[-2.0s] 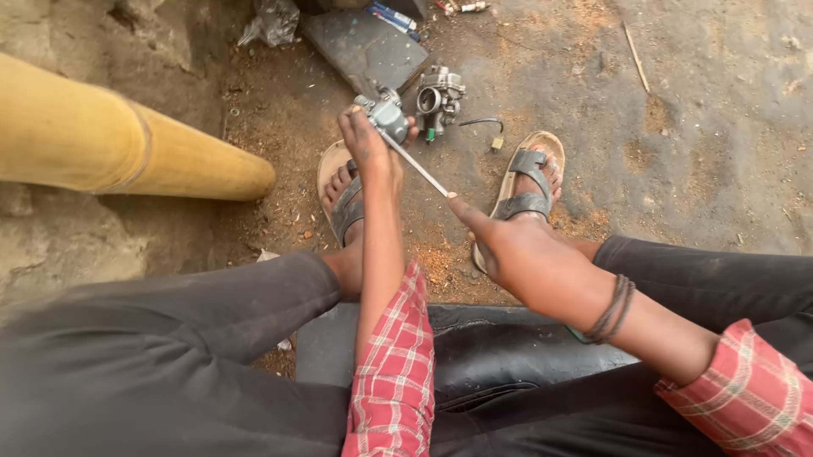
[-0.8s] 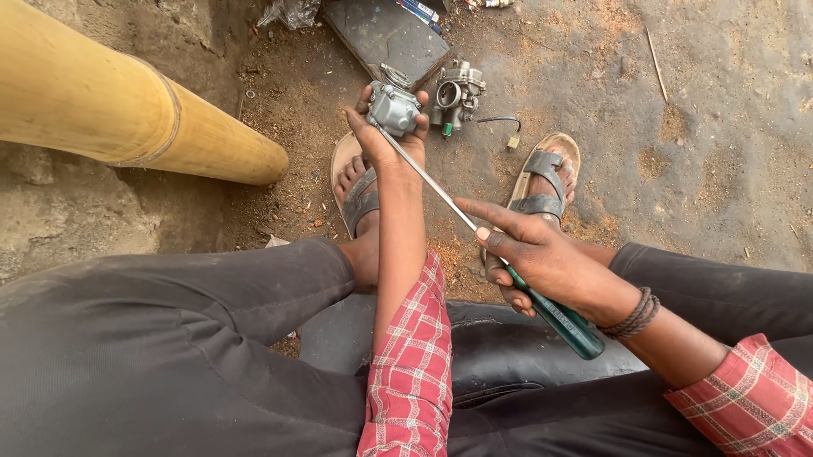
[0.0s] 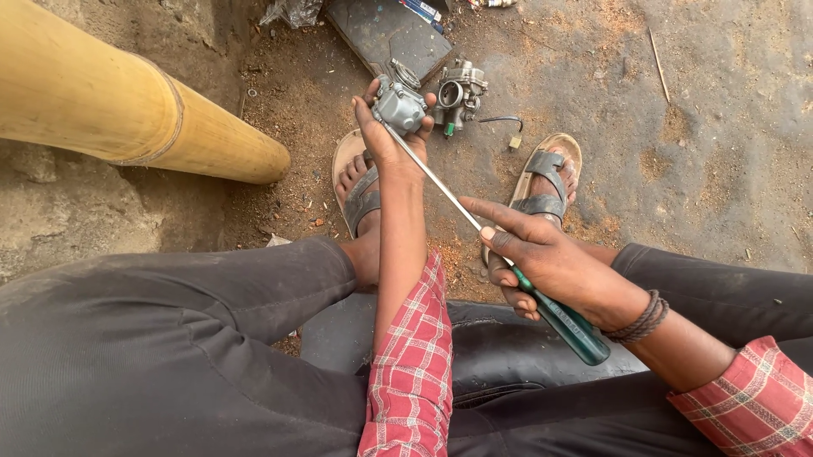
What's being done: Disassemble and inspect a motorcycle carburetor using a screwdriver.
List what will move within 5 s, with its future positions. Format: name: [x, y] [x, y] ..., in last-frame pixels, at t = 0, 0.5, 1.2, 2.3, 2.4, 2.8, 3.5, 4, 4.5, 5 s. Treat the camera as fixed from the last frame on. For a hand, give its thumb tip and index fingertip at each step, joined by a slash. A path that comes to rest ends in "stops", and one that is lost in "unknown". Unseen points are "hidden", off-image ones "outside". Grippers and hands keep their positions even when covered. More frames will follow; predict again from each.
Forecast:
silver-grey carburetor: [399, 103] [406, 98] [422, 111] [384, 109] [380, 109] [376, 112] [382, 113] [380, 120] [406, 119] [416, 121]
long green-handled screwdriver: [493, 241] [498, 236] [514, 230] [503, 252] [501, 254] [492, 261] [488, 259] [474, 271] [494, 259] [520, 234]
left hand: [354, 101]/[379, 80] [372, 89]/[385, 75] [393, 103]/[399, 87] [352, 104]/[377, 90] [348, 103]/[374, 87] [347, 106]/[371, 82] [355, 107]/[377, 81] [362, 111]/[376, 92] [381, 101]/[392, 102] [375, 112]/[415, 105]
right hand: [486, 236]/[455, 199] [490, 232]/[464, 195] [523, 257]/[484, 189] [498, 247]/[475, 215] [502, 251]/[474, 220] [490, 259]/[462, 223] [482, 254]/[460, 217] [467, 264]/[449, 224] [500, 281]/[472, 218] [532, 262]/[496, 208]

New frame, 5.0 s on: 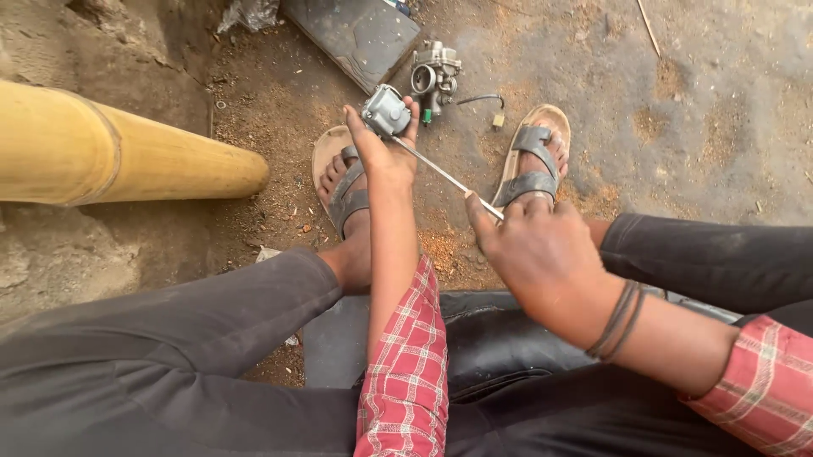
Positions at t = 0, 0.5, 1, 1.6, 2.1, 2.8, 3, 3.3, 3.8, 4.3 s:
silver-grey carburetor: [386, 112] [388, 89] [392, 74] [390, 67] [404, 66] [422, 73] [432, 76] [440, 79] [444, 82] [448, 84]
long green-handled screwdriver: [500, 217] [503, 231] [534, 225] [531, 225] [536, 240] [573, 238] [579, 242] [581, 248] [574, 253] [594, 244]
left hand: [342, 108]/[382, 94] [346, 78]/[389, 72] [353, 56]/[388, 58] [348, 49]/[386, 49] [366, 47]/[375, 57] [385, 53]/[399, 52] [400, 59]/[406, 66] [407, 58]/[414, 67] [413, 62]/[418, 69] [418, 63]/[422, 76]
right hand: [516, 244]/[473, 193] [476, 201]/[464, 199] [466, 193]/[469, 211] [471, 178]/[473, 191] [462, 201]/[477, 194] [464, 176]/[481, 169] [468, 155]/[465, 165] [476, 163]/[473, 159] [475, 160]/[472, 175] [478, 143]/[479, 159]

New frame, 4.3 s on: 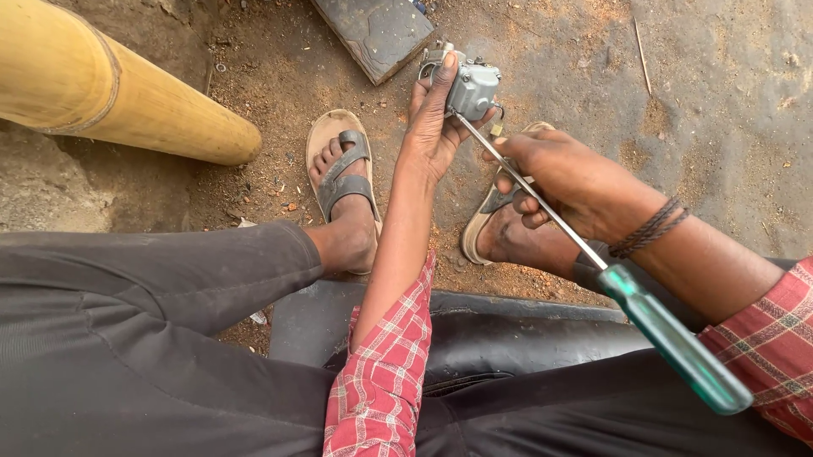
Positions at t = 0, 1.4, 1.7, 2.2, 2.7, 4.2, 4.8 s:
long green-handled screwdriver: [597, 260] [595, 259] [583, 262] [614, 245] [611, 245] [578, 252] [572, 264]
left hand: [450, 64]/[448, 79] [454, 62]/[448, 77] [458, 65]/[450, 73] [442, 65]/[470, 71] [444, 70]/[482, 70] [457, 71]/[452, 72] [470, 73]/[468, 74]
right hand: [500, 147]/[497, 164] [495, 156]/[491, 170] [489, 170]/[497, 170] [504, 124]/[480, 138] [499, 129]/[487, 153] [504, 154]/[510, 157] [503, 156]/[498, 168]

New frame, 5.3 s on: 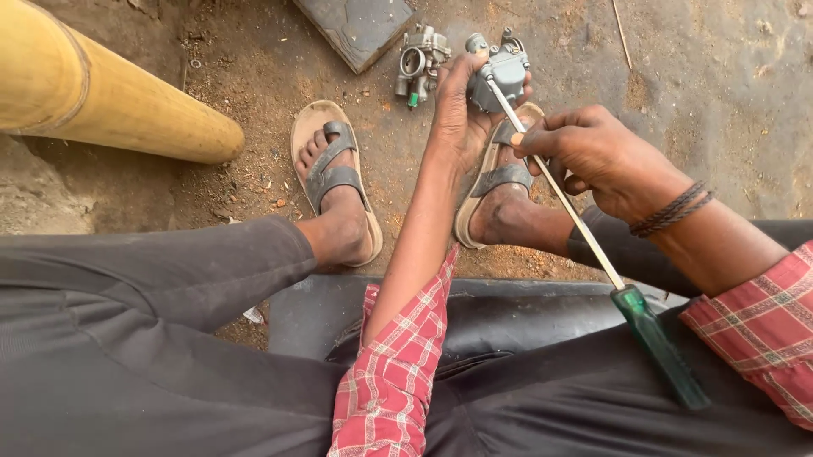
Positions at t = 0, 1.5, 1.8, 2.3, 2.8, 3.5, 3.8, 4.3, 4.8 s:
silver-grey carburetor: [500, 74] [509, 66] [508, 61] [523, 60] [521, 66] stops
long green-handled screwdriver: [593, 244] [573, 264] [572, 261] [550, 267] [537, 274] [534, 277] [533, 277] [519, 279] [518, 278]
left hand: [482, 52]/[493, 55] [484, 32]/[484, 43] [485, 32]/[481, 39] [502, 26]/[497, 33] [501, 35]/[514, 39] [502, 39]/[544, 49] [496, 33]/[540, 44] [504, 35]/[543, 40] [499, 29]/[542, 38]
right hand: [522, 145]/[522, 156] [521, 145]/[505, 153] [524, 146]/[509, 153] [512, 152]/[512, 151] [514, 157]/[515, 157] [515, 151]/[504, 158] [513, 152]/[503, 156] [505, 148]/[496, 153] [502, 147]/[494, 155]

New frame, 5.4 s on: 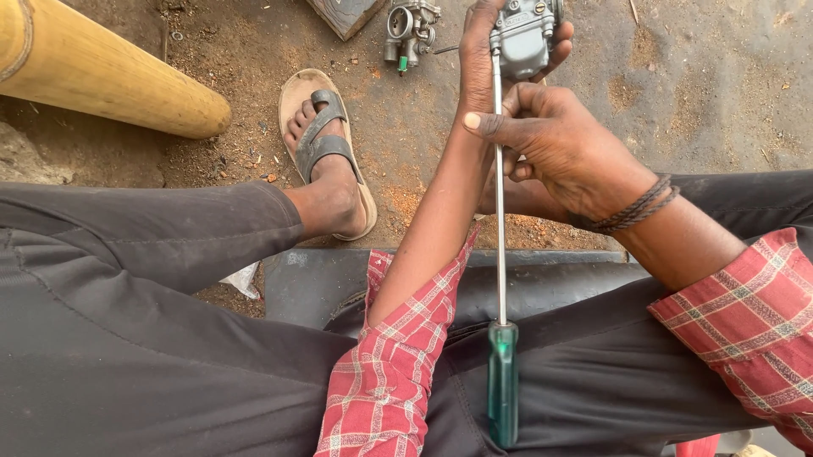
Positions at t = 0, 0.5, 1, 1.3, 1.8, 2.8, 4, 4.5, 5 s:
silver-grey carburetor: [525, 34] [516, 47] [480, 52] [458, 69] [414, 59] [430, 51] [449, 49] [453, 55] [444, 59]
long green-handled screwdriver: [500, 249] [505, 259] [507, 287] [513, 291] [473, 287] [474, 281] [482, 277] stops
left hand: outside [490, 5]/[534, 16] [449, 12]/[488, 13] [408, 32]/[465, 25] [355, 27]/[427, 14] [382, 14]/[442, 4] [385, 18]/[462, 5] [395, 18]/[473, 18] [394, 25]/[462, 15]
right hand: [479, 121]/[491, 126] [491, 134]/[480, 133] [470, 162]/[472, 167] [456, 177]/[443, 185] [420, 186]/[416, 186] [428, 186]/[432, 190] [437, 179]/[453, 164] [435, 184]/[436, 171] [444, 170]/[432, 175]

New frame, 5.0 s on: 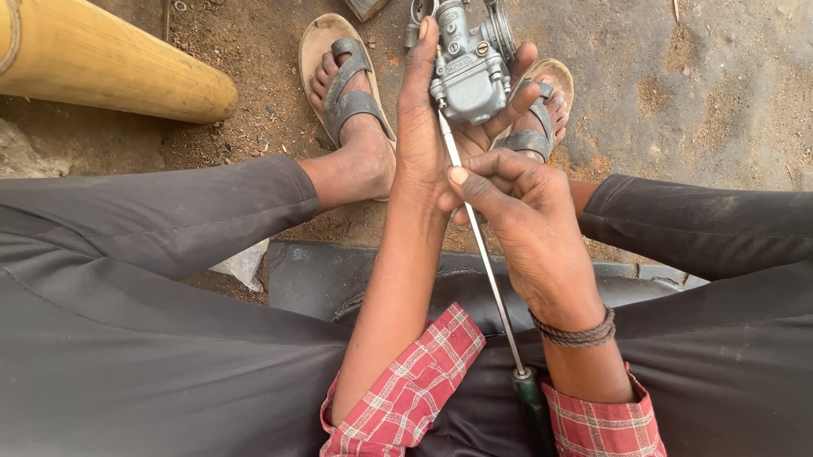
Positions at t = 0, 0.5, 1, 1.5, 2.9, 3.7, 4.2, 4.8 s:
silver-grey carburetor: [470, 66] [471, 63] [471, 64] [469, 58] [487, 70] [475, 76] [481, 88] [473, 95]
long green-handled screwdriver: [492, 284] [495, 282] [495, 284] [493, 285] [498, 284] [520, 269] stops
left hand: [424, 31]/[491, 22] [425, 27]/[486, 14] [431, 32]/[485, 14] [431, 31]/[441, 15] [458, 38]/[469, 18] [446, 46]/[498, 52] [467, 54]/[474, 53] [459, 64]/[467, 62]
right hand: [461, 175]/[450, 178] [467, 169]/[454, 177] [466, 168]/[452, 177] [463, 167]/[455, 177] [467, 165]/[457, 154] [498, 140]/[489, 146] [490, 145]/[499, 152] [491, 143]/[499, 154]

